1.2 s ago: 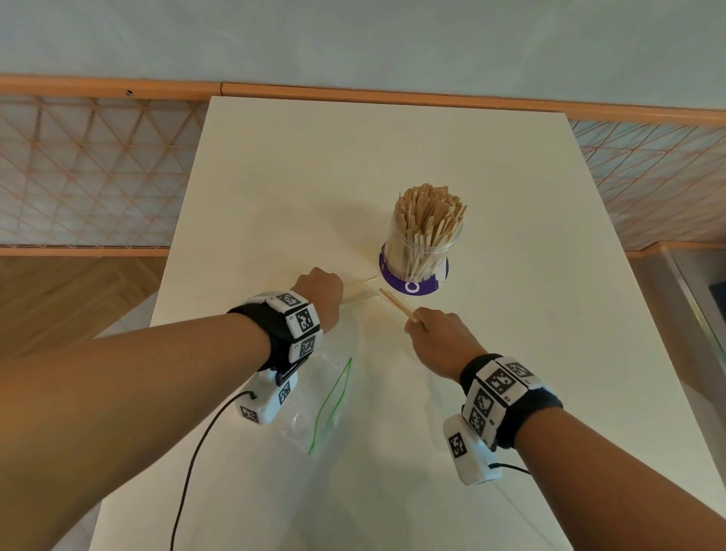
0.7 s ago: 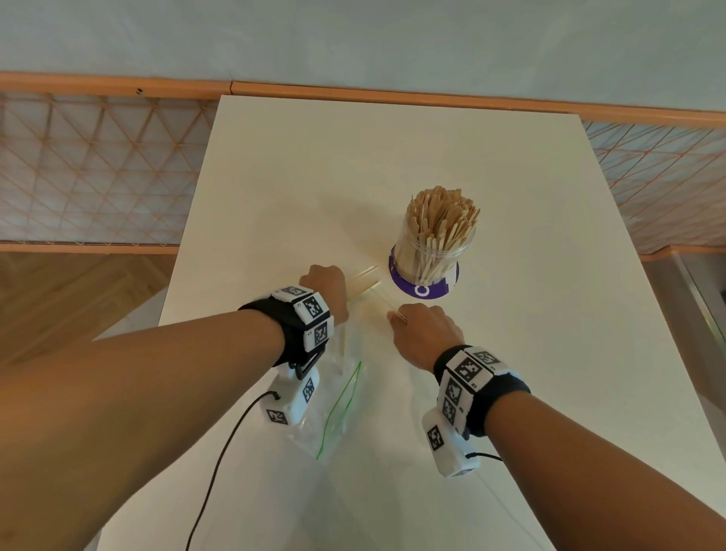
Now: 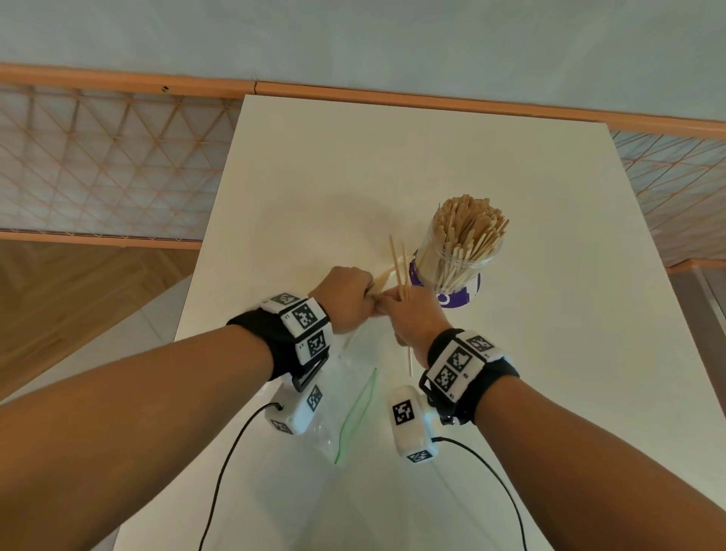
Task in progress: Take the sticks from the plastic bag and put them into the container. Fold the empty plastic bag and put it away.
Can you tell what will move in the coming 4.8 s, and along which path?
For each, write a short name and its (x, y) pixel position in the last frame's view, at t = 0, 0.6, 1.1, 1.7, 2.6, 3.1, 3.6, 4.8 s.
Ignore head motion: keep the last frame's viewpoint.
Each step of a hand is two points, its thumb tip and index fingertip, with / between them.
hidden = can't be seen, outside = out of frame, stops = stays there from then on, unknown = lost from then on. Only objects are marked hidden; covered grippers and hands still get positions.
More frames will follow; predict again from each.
bunch of wooden sticks: (399, 278) (437, 242) (480, 254) (507, 230) (471, 223) hidden hidden hidden
clear plastic bag with green zip: (343, 411) (343, 411) (343, 411) (343, 411) (343, 411) (343, 411) (343, 411) (219, 241)
left hand: (371, 292)/(362, 304) (395, 253)/(405, 274) (455, 269)/(474, 293) (451, 220)/(497, 301) (440, 235)/(447, 224) (408, 222)/(409, 217) (313, 310)/(322, 289) (215, 281)/(220, 276)
right hand: (376, 302)/(374, 315) (429, 257)/(433, 268) (478, 222)/(447, 257) (477, 204)/(462, 247) (499, 158)/(494, 144) (433, 223)/(439, 198) (438, 213)/(455, 177) (292, 249)/(298, 247)

